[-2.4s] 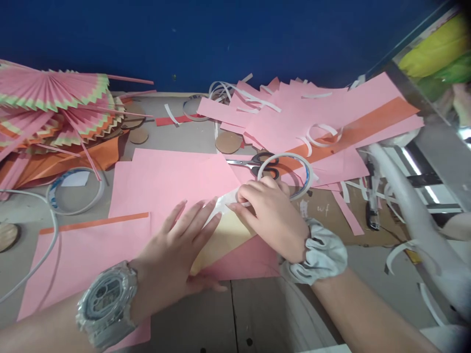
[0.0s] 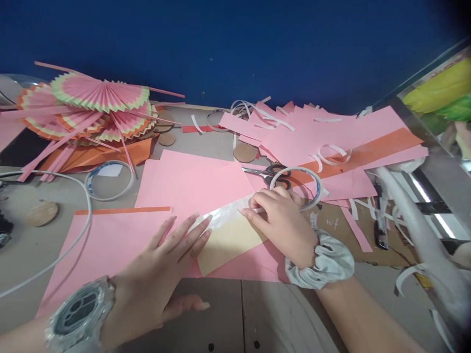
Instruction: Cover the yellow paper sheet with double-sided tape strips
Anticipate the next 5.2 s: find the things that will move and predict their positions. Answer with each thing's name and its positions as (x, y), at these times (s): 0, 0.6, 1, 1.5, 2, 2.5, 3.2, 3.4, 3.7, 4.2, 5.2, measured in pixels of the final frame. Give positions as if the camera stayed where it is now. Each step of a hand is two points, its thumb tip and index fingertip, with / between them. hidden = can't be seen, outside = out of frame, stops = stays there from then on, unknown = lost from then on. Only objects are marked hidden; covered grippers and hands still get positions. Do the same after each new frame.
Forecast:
yellow paper sheet: (227, 235) (222, 236) (215, 234) (216, 227) (224, 238) stops
double-sided tape roll: (296, 189) (290, 191) (308, 209) (300, 212) (303, 213) (289, 207) (285, 203) (285, 204) (285, 205) (287, 205) (290, 208)
left hand: (209, 296)/(213, 233) (196, 287)/(203, 235) (188, 284)/(195, 232) (214, 285)/(216, 224) (223, 267)/(227, 218) (222, 272)/(224, 220) (225, 270)/(226, 221) (224, 269)/(226, 222) (225, 273)/(226, 223) stops
right hand: (245, 208)/(256, 214) (252, 200)/(255, 209) (258, 199)/(262, 208) (249, 210)/(254, 217) (249, 209)/(253, 216) (237, 210)/(253, 213) (238, 209)/(253, 213) (238, 209)/(253, 213) (238, 210)/(253, 213) (237, 208)/(251, 212) (245, 203)/(247, 202)

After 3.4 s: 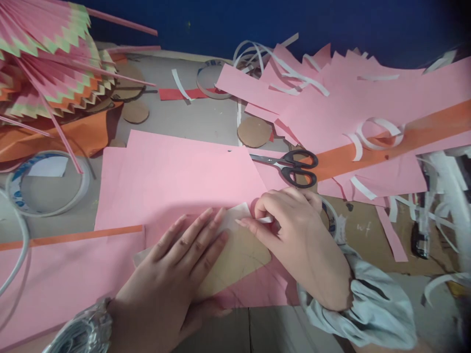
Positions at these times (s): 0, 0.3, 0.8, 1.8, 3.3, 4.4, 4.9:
yellow paper sheet: (227, 257) (226, 258) (227, 257) (227, 260) (226, 314) (222, 307) (216, 315)
double-sided tape roll: (318, 218) (318, 220) (321, 220) (323, 223) (353, 242) (312, 230) (312, 230)
left hand: (226, 300)/(228, 236) (227, 305)/(228, 237) (227, 303)/(228, 235) (224, 305)/(229, 237) (274, 253)/(268, 217) (271, 250)/(257, 249) (272, 261)/(248, 257)
right hand: (244, 217)/(265, 224) (244, 218)/(265, 225) (243, 217)/(261, 221) (254, 209)/(256, 207) (291, 221)/(281, 238) (327, 184)/(304, 156) (300, 173)/(291, 162)

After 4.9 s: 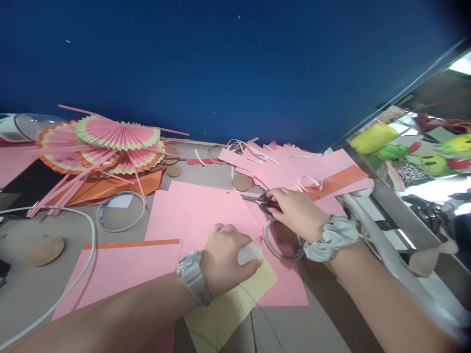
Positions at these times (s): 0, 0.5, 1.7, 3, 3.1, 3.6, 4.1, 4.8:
yellow paper sheet: (230, 302) (234, 297) (249, 283) (249, 283) (249, 284) (239, 296) (229, 290) (220, 267)
black-handled scissors: (263, 201) (313, 262) (296, 271) (294, 269) (295, 269) (312, 278) (309, 228) (298, 202)
left hand: (262, 258)/(247, 259) (260, 252)/(242, 261) (262, 241)/(251, 253) (259, 241)/(249, 256) (259, 241)/(249, 255) (267, 248)/(253, 256) (256, 259)/(247, 266) (205, 306)/(221, 267)
right hand: (272, 207)/(267, 201) (315, 271)/(315, 268) (303, 288)/(311, 296) (301, 274)/(308, 291) (302, 277)/(308, 292) (343, 298)/(307, 307) (316, 241)/(311, 240) (307, 205)/(302, 202)

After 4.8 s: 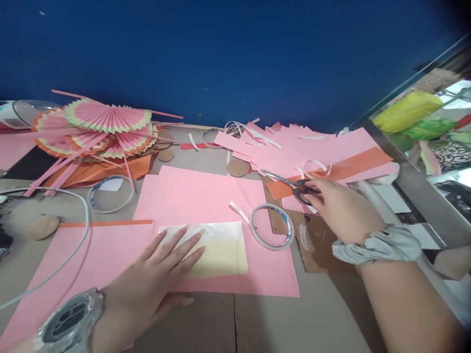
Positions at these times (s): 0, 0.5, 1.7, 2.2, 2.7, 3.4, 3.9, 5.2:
yellow paper sheet: (205, 251) (209, 244) (210, 245) (210, 245) (222, 230) (215, 236) stops
double-sided tape roll: (272, 227) (272, 227) (272, 227) (272, 235) (259, 225) (245, 223) (244, 231) (255, 226)
left hand: (187, 287)/(205, 251) (197, 284)/(211, 243) (195, 283)/(209, 245) (195, 284)/(209, 245) (224, 292)/(228, 237) (207, 311)/(214, 314) (225, 256)/(230, 262) (182, 238)/(184, 245)
right hand: (307, 191)/(303, 188) (249, 272)/(239, 241) (260, 300)/(271, 316) (266, 259)/(265, 251) (265, 250)/(261, 238) (251, 244)/(242, 234) (252, 259)/(245, 261) (267, 251)/(257, 252)

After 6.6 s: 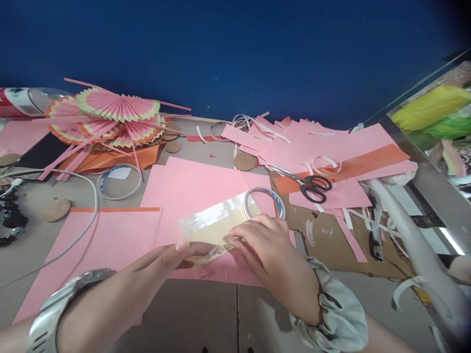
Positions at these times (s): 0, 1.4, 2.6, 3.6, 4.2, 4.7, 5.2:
yellow paper sheet: (221, 226) (226, 228) (229, 219) stops
left hand: (183, 260)/(212, 253) (205, 306)/(215, 239) (202, 304)/(212, 236) (197, 296)/(206, 238) unknown
right hand: (236, 241)/(232, 243) (246, 206)/(244, 214) (214, 226)/(215, 233) (211, 225)/(214, 233) stops

